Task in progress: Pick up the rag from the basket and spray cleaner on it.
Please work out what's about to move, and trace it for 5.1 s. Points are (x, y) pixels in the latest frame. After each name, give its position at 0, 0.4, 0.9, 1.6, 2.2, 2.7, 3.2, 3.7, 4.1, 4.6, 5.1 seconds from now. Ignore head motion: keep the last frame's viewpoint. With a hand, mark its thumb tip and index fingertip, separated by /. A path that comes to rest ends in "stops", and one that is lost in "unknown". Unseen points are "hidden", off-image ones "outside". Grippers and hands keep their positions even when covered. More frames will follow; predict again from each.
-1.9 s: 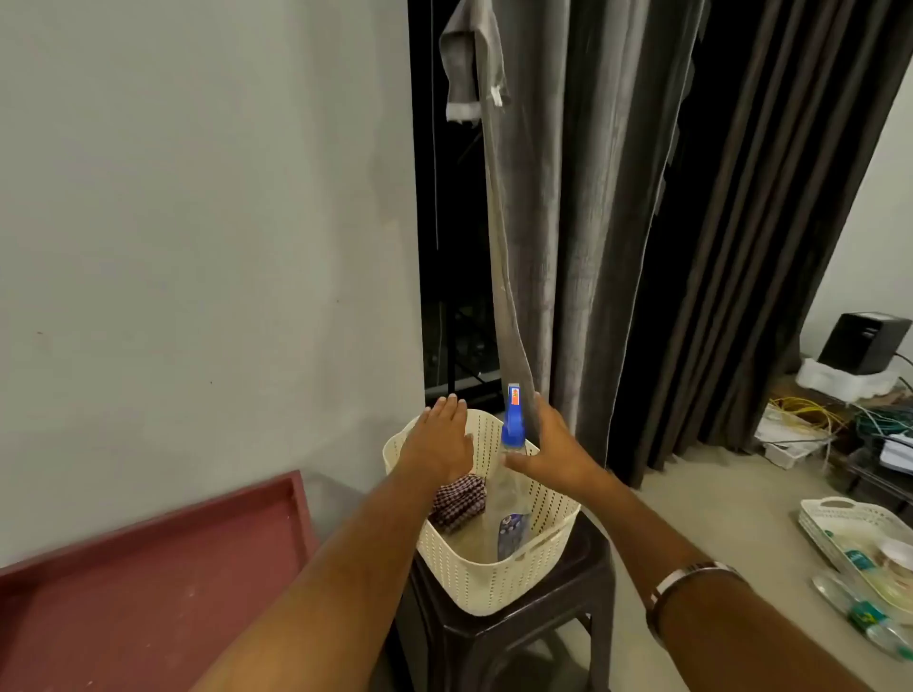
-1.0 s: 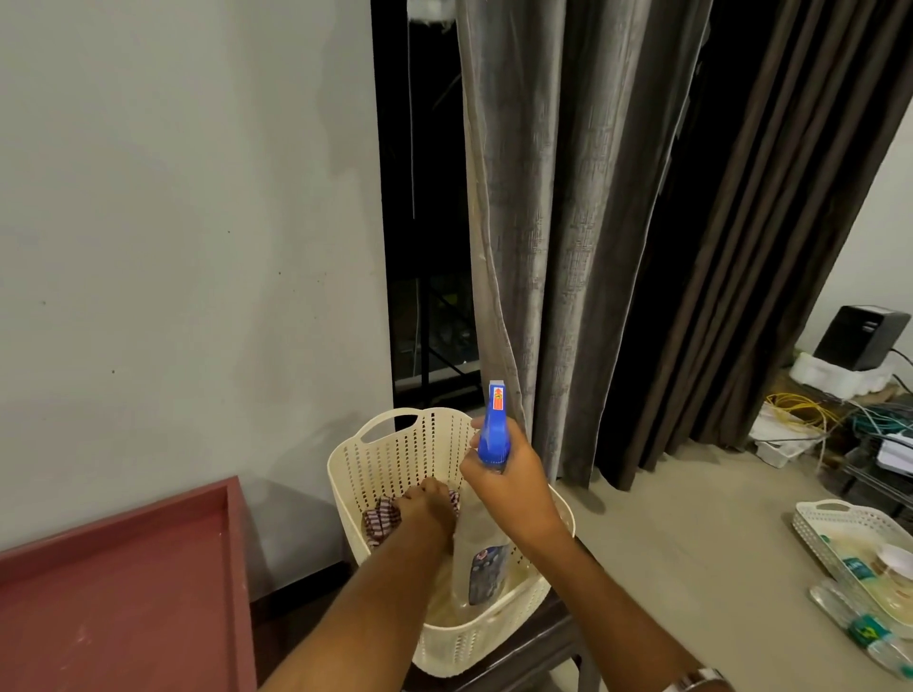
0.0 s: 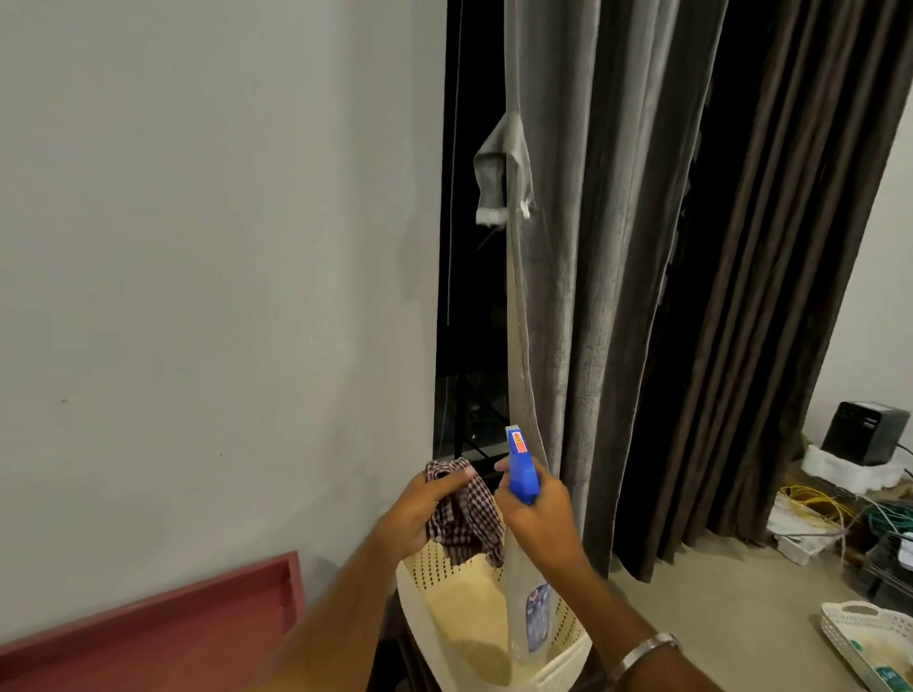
checkered rag: (464, 514) (414, 466) (366, 447) (350, 431) (359, 434) (359, 434) (362, 434) (359, 443) (367, 440) (405, 435) (476, 459)
clear spray bottle with blue nozzle: (525, 559) (521, 590) (500, 631) (503, 660) (534, 685) outside outside outside outside (555, 645) (551, 513)
left hand: (475, 472)/(459, 475) (401, 410)/(428, 426) (358, 375)/(402, 403) (348, 355)/(392, 388) (347, 353)/(391, 388) (348, 350)/(391, 384) (348, 350)/(389, 387) (354, 361)/(395, 399) (360, 357)/(401, 392) (393, 358)/(429, 387) (467, 387)/(481, 400)
right hand: (494, 484)/(495, 467) (440, 462)/(449, 465) (399, 477)/(416, 487) (390, 504)/(408, 514) (419, 520)/(438, 527) (430, 540)/(447, 543) (421, 569)/(440, 566) (385, 533)/(404, 543) (414, 501)/(429, 507) (462, 466)/(476, 476) (505, 385)/(515, 400)

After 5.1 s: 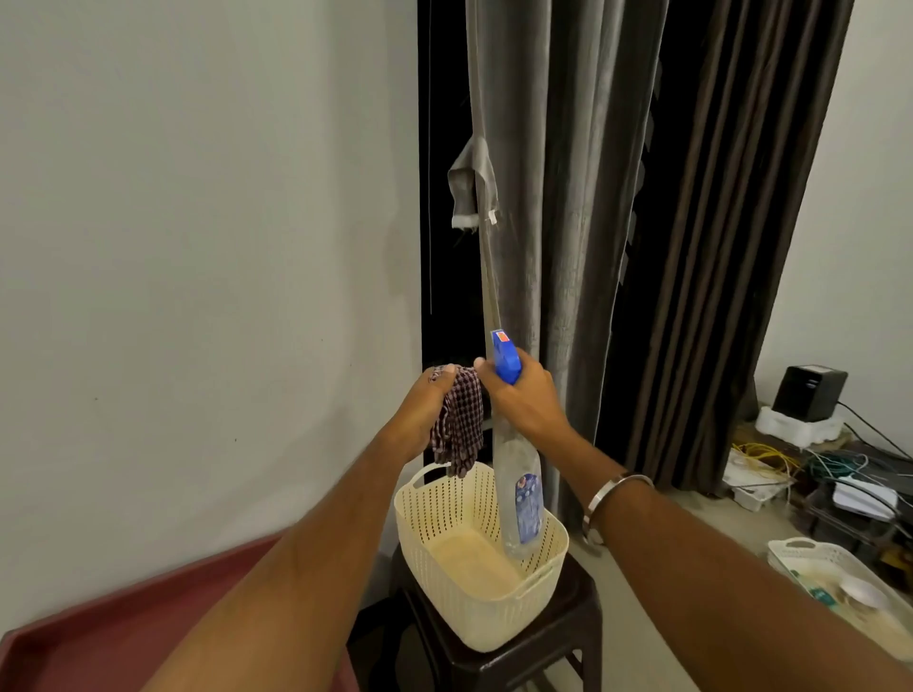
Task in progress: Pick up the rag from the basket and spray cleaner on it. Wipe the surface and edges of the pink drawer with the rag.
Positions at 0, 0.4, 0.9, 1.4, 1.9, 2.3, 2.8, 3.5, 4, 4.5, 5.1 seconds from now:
checkered rag: (458, 419) (473, 461) (482, 495) (485, 487) (466, 463) (413, 480) (334, 556) (322, 621) (320, 663) (316, 625) (315, 622)
clear spray bottle with blue nozzle: (516, 457) (512, 497) (516, 529) (523, 529) stops
left hand: (449, 365)/(461, 376) (470, 415)/(472, 417) (478, 455)/(475, 454) (479, 447)/(468, 445) (457, 413)/(456, 412) (395, 420)/(402, 418) (299, 485)/(324, 486) (281, 642)/(279, 621) outside outside outside
right hand: (479, 362)/(488, 373) (483, 424)/(497, 421) (491, 466)/(505, 464) (494, 487)/(531, 460) (506, 443)/(538, 410) (415, 462)/(427, 432) (320, 536)/(340, 516) (312, 639)/(325, 604) (313, 685)/(326, 646) (309, 639)/(322, 609) (317, 636)/(317, 613)

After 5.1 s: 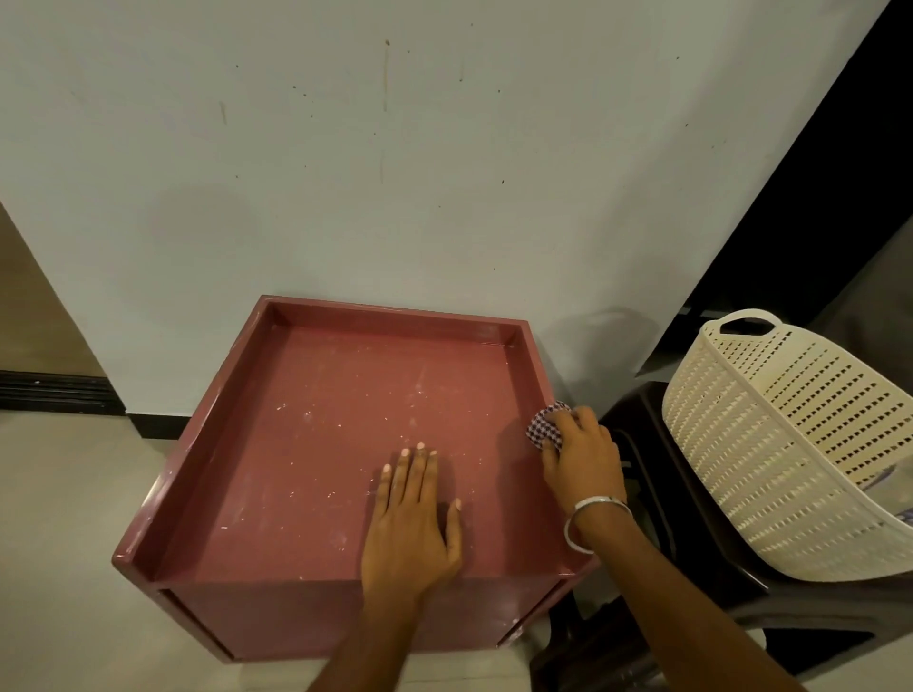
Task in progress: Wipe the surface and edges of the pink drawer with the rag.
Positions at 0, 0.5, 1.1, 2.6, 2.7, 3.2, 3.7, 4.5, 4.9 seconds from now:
checkered rag: (546, 427) (538, 396) (530, 371) (521, 346) (519, 336) (517, 326) (474, 316) (432, 313) (397, 310)
left hand: (455, 502)/(429, 454) (454, 503)/(429, 456) (456, 505)/(429, 458) (459, 508)/(434, 460) (460, 507)/(433, 459) (461, 512)/(433, 462) (463, 510)/(434, 461) (457, 503)/(429, 458) (327, 420)/(304, 384)
right hand: (547, 442)/(549, 418) (540, 420)/(545, 384) (528, 392)/(540, 363) (525, 366)/(536, 333) (518, 359)/(533, 325) (519, 351)/(531, 318) (484, 337)/(485, 307) (444, 339)/(443, 302) (417, 323)/(408, 296)

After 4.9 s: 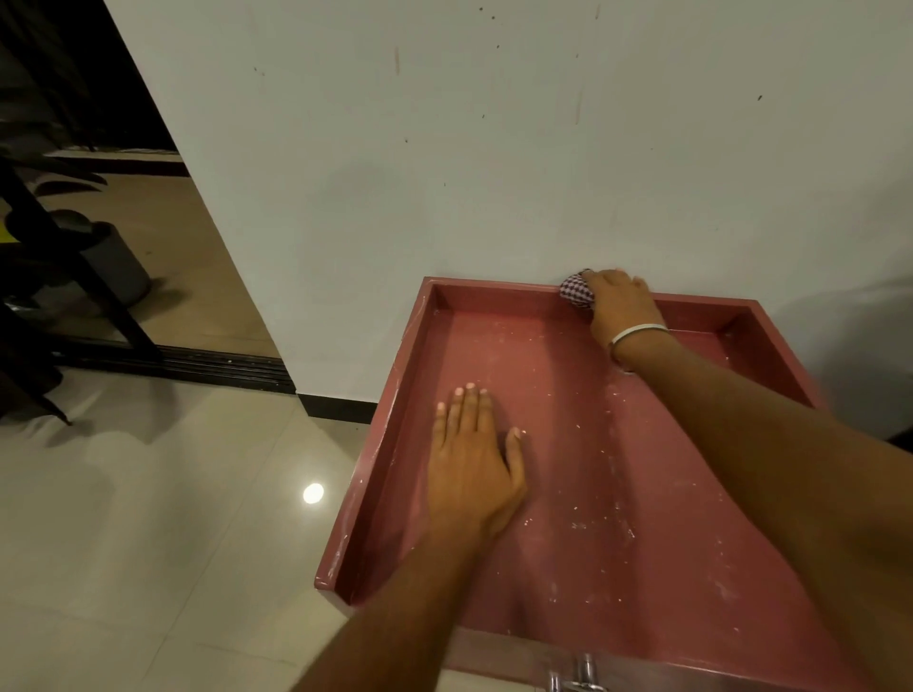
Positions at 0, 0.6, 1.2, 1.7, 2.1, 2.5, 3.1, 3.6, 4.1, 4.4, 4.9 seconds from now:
checkered rag: (578, 290) (540, 286) (450, 284) (453, 285) (434, 288) (430, 285) (437, 299) (417, 283) (418, 286) (414, 298) (399, 356)
left hand: (518, 428)/(483, 380) (511, 423)/(478, 378) (510, 422)/(478, 375) (510, 419)/(478, 375) (510, 425)/(477, 374) (503, 421)/(476, 377) (512, 417)/(475, 370) (518, 426)/(460, 378) (498, 432)/(452, 381) (521, 430)/(482, 377) (482, 437)/(460, 395)
right hand: (605, 306)/(591, 272) (565, 301)/(555, 268) (471, 296)/(461, 263) (472, 305)/(461, 264) (453, 303)/(434, 267) (447, 301)/(427, 267) (461, 316)/(434, 275) (442, 293)/(419, 265) (441, 300)/(424, 278) (437, 321)/(418, 280) (427, 368)/(391, 320)

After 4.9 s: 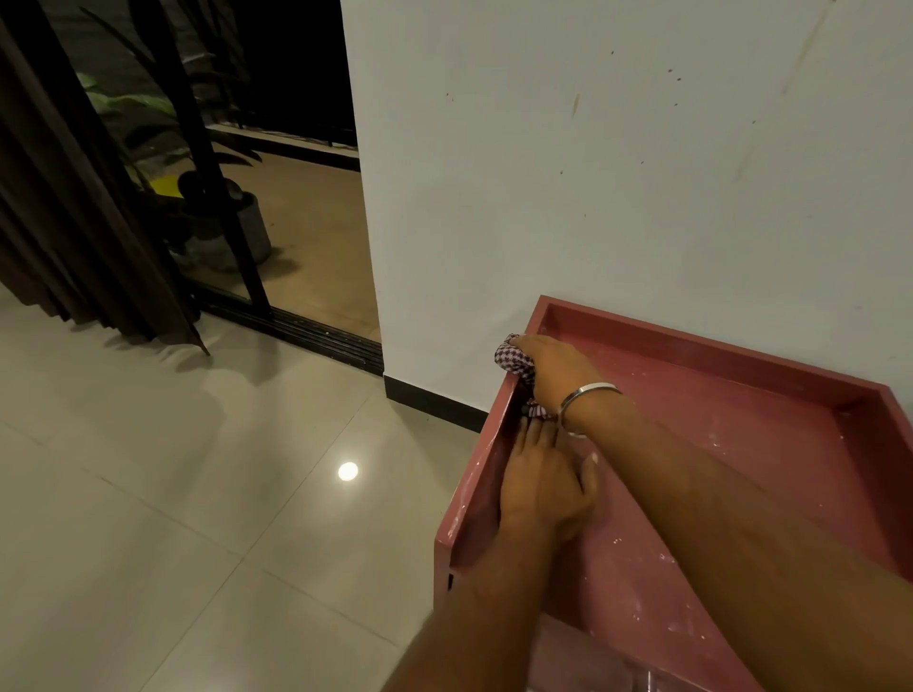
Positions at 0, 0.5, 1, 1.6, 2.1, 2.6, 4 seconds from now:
checkered rag: (515, 362) (498, 398) (497, 396) (488, 421) (475, 464) (476, 508) (566, 406)
left hand: (588, 453)/(567, 410) (574, 493)/(552, 433) (563, 512)/(544, 451) (564, 537)/(548, 477) (561, 557)/(551, 511) (546, 585)/(531, 553) (550, 445)/(542, 390)
right hand: (539, 379)/(513, 329) (534, 423)/(497, 368) (526, 425)/(495, 368) (509, 451)/(481, 390) (501, 481)/(463, 432) (481, 526)/(448, 496) (589, 421)/(589, 374)

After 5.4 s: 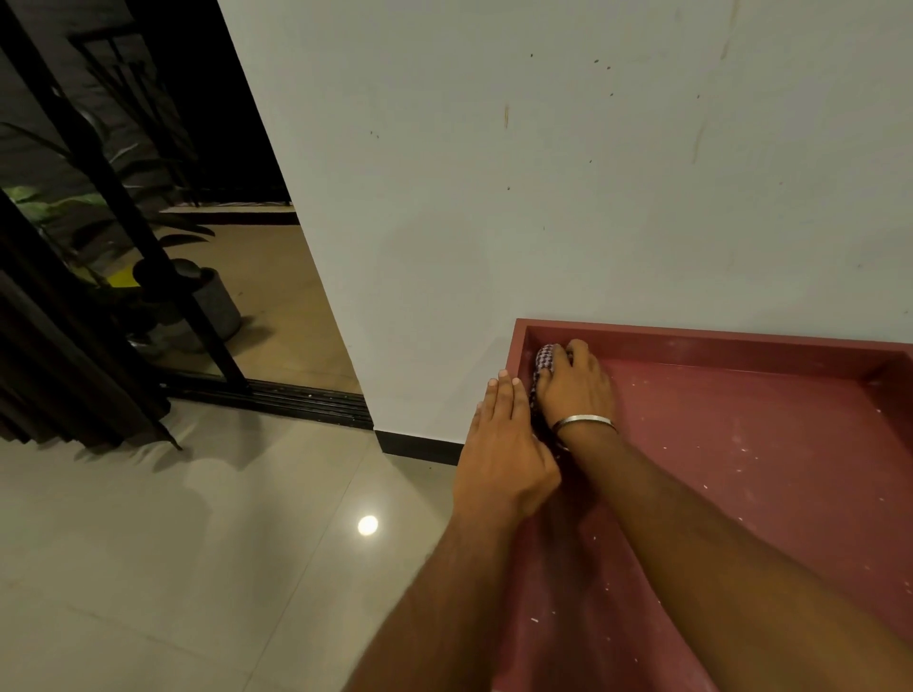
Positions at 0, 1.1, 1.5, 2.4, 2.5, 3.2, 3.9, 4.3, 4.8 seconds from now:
checkered rag: (545, 364) (549, 371) (552, 380) (566, 397) (568, 401) (554, 416) (557, 441) (550, 459) (549, 475)
left hand: (539, 433)/(517, 372) (537, 429)/(518, 374) (538, 428)/(517, 376) (525, 418)/(501, 375) (518, 417)/(494, 377) (507, 412)/(496, 381) (501, 423)/(497, 400) (500, 436)/(492, 410) (494, 444)/(491, 417)
right hand: (547, 369)/(555, 349) (525, 388)/(532, 357) (537, 396)/(547, 361) (551, 416)/(562, 375) (555, 419)/(567, 378) (512, 455)/(531, 400) (538, 465)/(545, 416) (509, 497)/(523, 438) (513, 513)/(529, 457)

